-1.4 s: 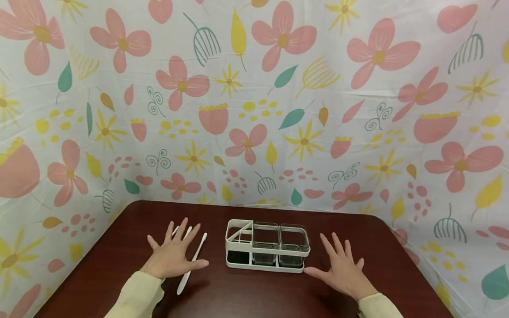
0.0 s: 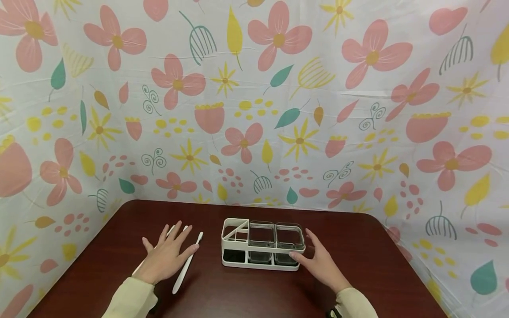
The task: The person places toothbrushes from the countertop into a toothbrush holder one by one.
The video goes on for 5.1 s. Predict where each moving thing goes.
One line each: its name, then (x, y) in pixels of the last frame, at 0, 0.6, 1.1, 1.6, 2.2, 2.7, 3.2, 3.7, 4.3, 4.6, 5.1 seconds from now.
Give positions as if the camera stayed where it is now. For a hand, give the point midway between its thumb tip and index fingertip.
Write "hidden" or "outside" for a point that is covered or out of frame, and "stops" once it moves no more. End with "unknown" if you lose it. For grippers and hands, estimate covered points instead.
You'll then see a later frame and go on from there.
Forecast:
white toothbrush: (188, 261) (188, 261) (188, 261) (188, 261) (188, 261) (191, 257) (191, 258) (191, 258) (190, 256) (191, 251) (192, 244)
left hand: (203, 235) (204, 240) (205, 245) (204, 246) (205, 246) (202, 248) (203, 250) (202, 250) (202, 247) (202, 240) (203, 231)

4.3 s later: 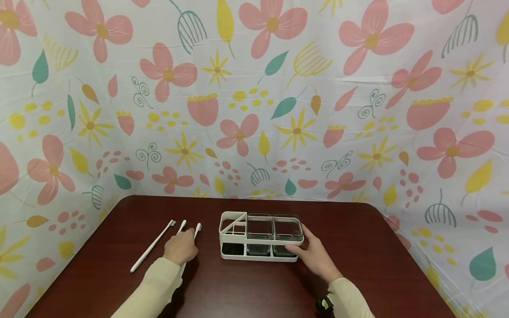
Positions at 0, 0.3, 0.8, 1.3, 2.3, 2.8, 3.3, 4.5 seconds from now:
white toothbrush: (188, 251) (189, 247) (189, 240) (193, 234) (207, 225) (217, 216) (223, 208) (233, 208)
left hand: (200, 242) (200, 235) (200, 226) (204, 219) (216, 209) (225, 202) (230, 194) (239, 198)

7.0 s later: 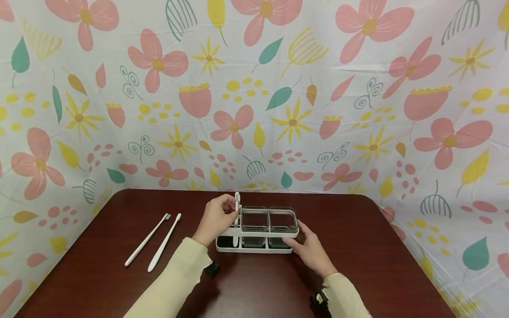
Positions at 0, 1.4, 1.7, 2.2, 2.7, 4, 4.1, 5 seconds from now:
left hand: (246, 209) (249, 202) (248, 201) (239, 197) (224, 196) (182, 208) (182, 211) (181, 225)

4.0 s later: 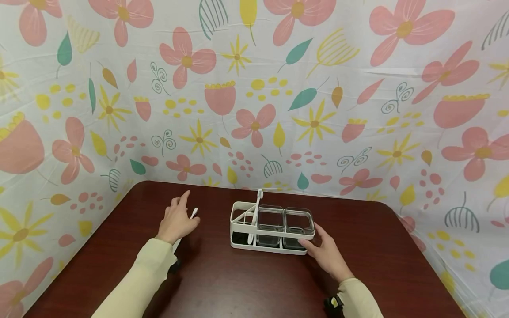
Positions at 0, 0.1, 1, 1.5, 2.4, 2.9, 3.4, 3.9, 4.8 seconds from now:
white toothbrush: (181, 235) (181, 235) (181, 235) (187, 236) (187, 236) (187, 236) (186, 233) (188, 227) (199, 210)
left hand: (201, 203) (200, 206) (199, 220) (198, 226) (199, 227) (199, 228) (196, 229) (199, 216) (208, 198)

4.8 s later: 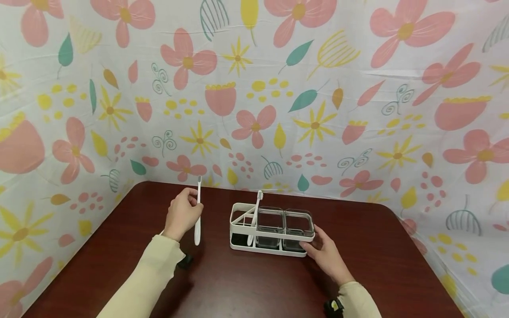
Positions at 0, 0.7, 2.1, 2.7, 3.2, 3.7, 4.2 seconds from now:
white toothbrush: (198, 210) (204, 201) (225, 190) (237, 191) (239, 194) (243, 195) (247, 201)
left hand: (208, 199) (212, 192) (233, 182) (244, 184) (246, 185) (251, 187) (256, 193)

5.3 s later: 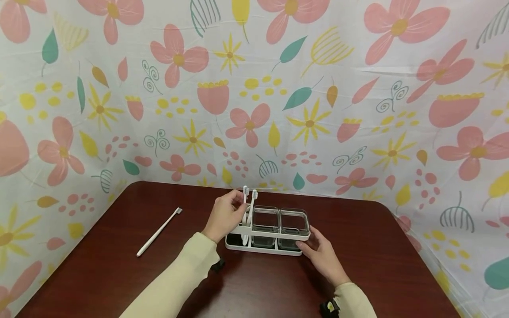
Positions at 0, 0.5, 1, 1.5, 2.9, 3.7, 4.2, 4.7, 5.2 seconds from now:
left hand: (255, 203) (255, 206) (256, 205) (257, 204) (219, 189) (187, 199) (179, 208) (177, 218) (174, 224)

